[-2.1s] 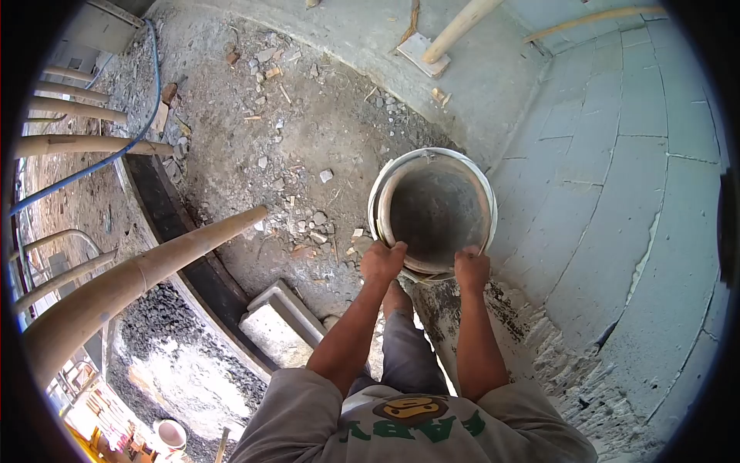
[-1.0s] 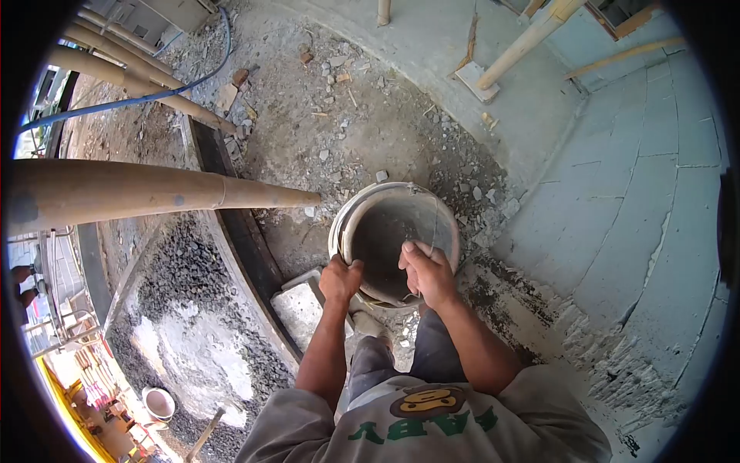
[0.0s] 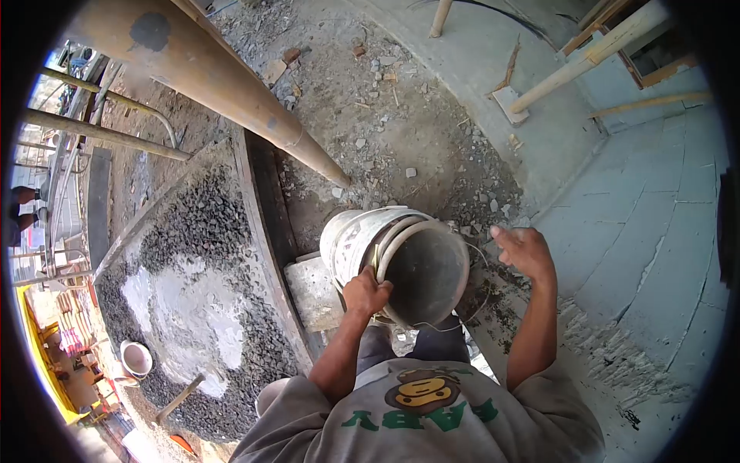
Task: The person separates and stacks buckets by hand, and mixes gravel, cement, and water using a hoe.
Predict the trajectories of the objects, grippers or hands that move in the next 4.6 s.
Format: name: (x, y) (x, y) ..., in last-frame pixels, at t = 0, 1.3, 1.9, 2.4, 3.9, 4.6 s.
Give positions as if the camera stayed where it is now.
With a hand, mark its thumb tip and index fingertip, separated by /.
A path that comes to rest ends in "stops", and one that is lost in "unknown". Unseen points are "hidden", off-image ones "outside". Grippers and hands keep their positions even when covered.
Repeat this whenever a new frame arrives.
large white plastic bucket: (356, 244) (381, 242) (439, 214) (443, 185) hidden (427, 279)
cement-stained tan bucket with wire handle: (421, 273) (426, 314) (428, 278) (418, 269) (380, 286) (347, 292)
nested pair of grey and orange buckets: (379, 252) hidden (400, 221) (381, 213) hidden (417, 289)
left hand: (387, 284)/(372, 279) (413, 285)/(414, 269) (375, 267)/(363, 261) (362, 262)/(355, 262) (362, 359)/(365, 351) (344, 362)/(345, 345)
right hand: (483, 230)/(491, 240) (404, 248)/(396, 227) (501, 198)/(500, 180) (468, 187)/(471, 160) (420, 232)/(418, 233) (400, 225)/(402, 225)

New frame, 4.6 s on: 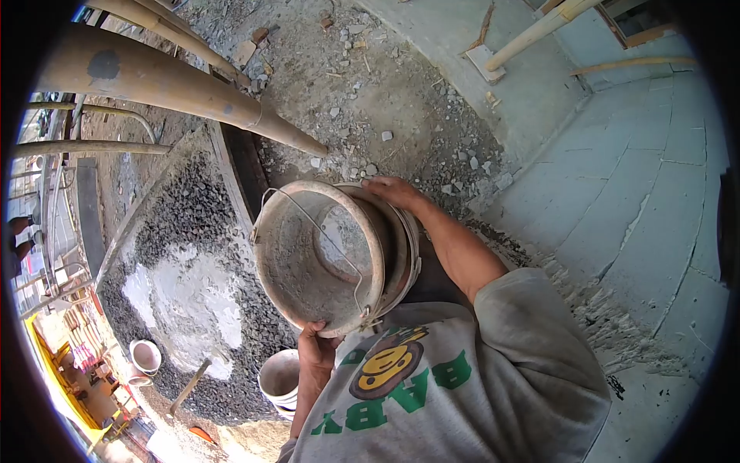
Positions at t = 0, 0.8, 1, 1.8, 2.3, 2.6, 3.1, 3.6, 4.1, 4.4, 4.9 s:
large white plastic bucket: (387, 237) (390, 232) (388, 224) (404, 202) (544, 114) (550, 104) (516, 133) hidden hidden hidden hidden
cement-stained tan bucket with wire handle: (320, 257) (316, 262) (299, 280) (249, 257) (281, 242) (315, 232) (328, 247) (277, 310) (214, 355) (210, 412) (254, 418)
nested pair of grey and orange buckets: (387, 249) (374, 239) (361, 243) (330, 261) (339, 267) (361, 277) (278, 303) (267, 395) (252, 442) outside (276, 453)
left hand: (321, 324)/(324, 309) (323, 316)/(324, 302) (314, 327)/(318, 316) (248, 329)/(247, 308) (278, 295)/(286, 289) (303, 275)/(310, 278) (297, 302)/(303, 298) (256, 383)/(267, 376) (222, 436)/(232, 426) outside (261, 437)/(267, 436)
right hand: (365, 188)/(370, 188) (370, 177)/(385, 177) (376, 171)/(391, 172) (429, 192)/(438, 179) (560, 148)/(556, 154) (546, 128)/(542, 136) (364, 178)/(359, 180) (267, 269)/(276, 264) (190, 346)/(192, 337) (194, 408)/(197, 405) (272, 381)/(273, 371)

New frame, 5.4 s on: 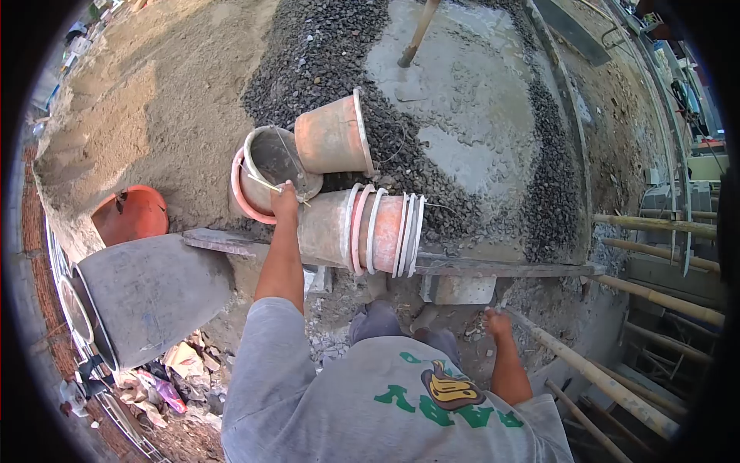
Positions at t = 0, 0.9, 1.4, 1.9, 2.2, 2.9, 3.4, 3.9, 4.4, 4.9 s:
nested pair of grey and orange buckets: (273, 171) (267, 181) (238, 188) (218, 231) (248, 270) (256, 274) (255, 258) (254, 259) (257, 206) (267, 187)
left hand: (288, 180)/(289, 183) (263, 191)/(260, 191) (190, 176)/(195, 175) (171, 247)/(176, 245) (215, 279)/(210, 276) (228, 295)/(234, 295) (228, 249)/(218, 256) (220, 258)/(219, 258) (234, 208)/(229, 207) (262, 182)/(255, 183)
right hand: (485, 311)/(484, 314) (474, 301)/(475, 302) (483, 309)/(488, 308) (474, 269)/(474, 272) (472, 278)/(473, 279) (455, 272)/(458, 270) (465, 291)/(467, 293) (460, 282)/(464, 283) (467, 288)/(469, 290) (463, 293)/(467, 292)

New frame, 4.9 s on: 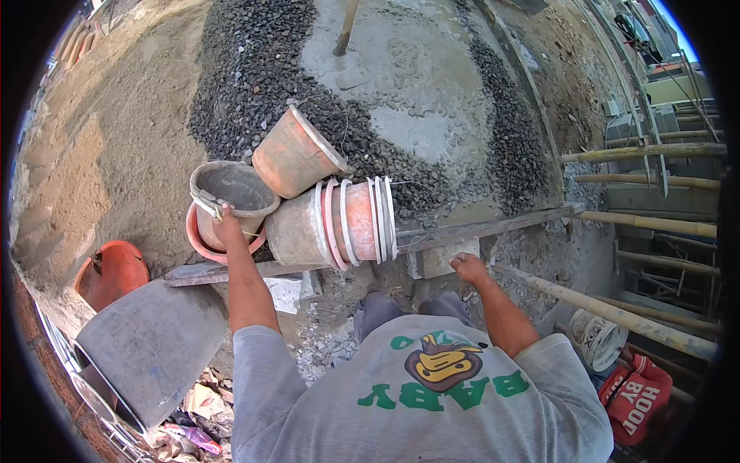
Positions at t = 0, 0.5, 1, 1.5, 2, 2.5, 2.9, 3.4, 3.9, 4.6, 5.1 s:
nested pair of grey and orange buckets: (231, 208) (232, 202) (231, 205) (229, 205) (231, 199) (227, 198) (204, 179) stops
left hand: (225, 205)/(219, 207) (231, 198)/(219, 202) (225, 209)/(225, 214) (243, 208)/(235, 217) (247, 197)/(240, 217) (221, 201)/(205, 219) (258, 197)/(245, 207) (356, 145)/(342, 155) (470, 51)/(452, 56) (486, 37)/(477, 44) (493, 50)/(486, 59)
right hand: (450, 262)/(453, 260) (399, 250)/(407, 241) (537, 263)/(538, 267) (522, 188)/(522, 191) (537, 164)/(538, 169) (534, 186)/(534, 190) (527, 142)/(526, 145) (526, 93)/(527, 97) (549, 128)/(549, 133) (575, 130)/(575, 136) (581, 122)/(580, 127)

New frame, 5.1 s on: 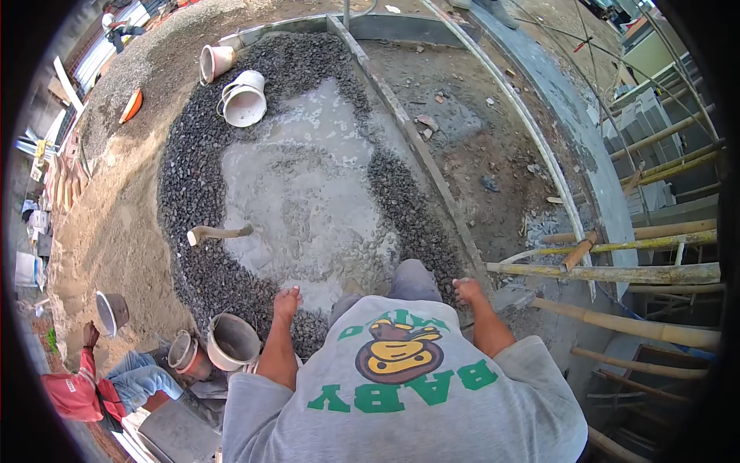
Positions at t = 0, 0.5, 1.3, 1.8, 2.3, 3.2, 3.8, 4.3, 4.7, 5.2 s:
hoe with wooden handle: (219, 233) (219, 233) (219, 233) (219, 233) (219, 233) (217, 233) (204, 219) stops
left hand: (297, 287)/(298, 291) (334, 333)/(338, 336) (258, 345)/(263, 348) (245, 315)/(251, 316) (239, 232)/(242, 238) (206, 234)/(202, 246) (188, 216)/(188, 223) (184, 213)/(184, 221) (186, 214)/(186, 221) (188, 208)/(189, 220)
right hand: (453, 282)/(454, 286) (470, 220)/(472, 224) (357, 227)/(365, 227) (379, 229)/(385, 232) (342, 144)/(347, 149) (318, 110)/(323, 115) (219, 94)/(226, 95) (248, 104)/(255, 104) (244, 110)/(251, 110) (217, 108)/(223, 108)

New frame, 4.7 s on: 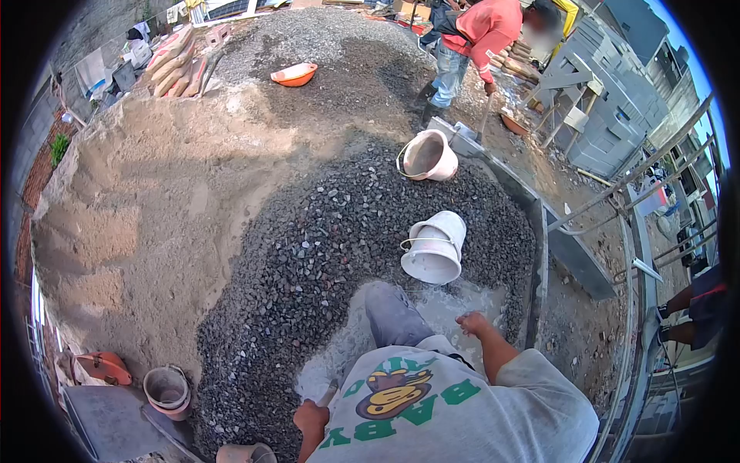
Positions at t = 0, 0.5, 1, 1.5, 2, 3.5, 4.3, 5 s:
cement-stained tan bucket with wire handle: (245, 455) (245, 455) (245, 455) (245, 455) (245, 455) (245, 455) (246, 451) (180, 393)
hoe with wooden handle: (326, 397) (329, 398) (355, 399) (362, 404) (353, 411) outside outside outside
left hand: (322, 410)/(312, 410) (330, 408)/(319, 414) (379, 406)/(372, 410) (393, 409)/(386, 412) (376, 416)/(370, 417) outside outside outside
right hand: (456, 321)/(459, 322) (429, 280)/(434, 284) (409, 241)/(412, 241) (398, 258)/(404, 259) (383, 263)/(390, 264) (270, 427)/(267, 417) (222, 442)/(220, 438) (183, 395)/(188, 390)

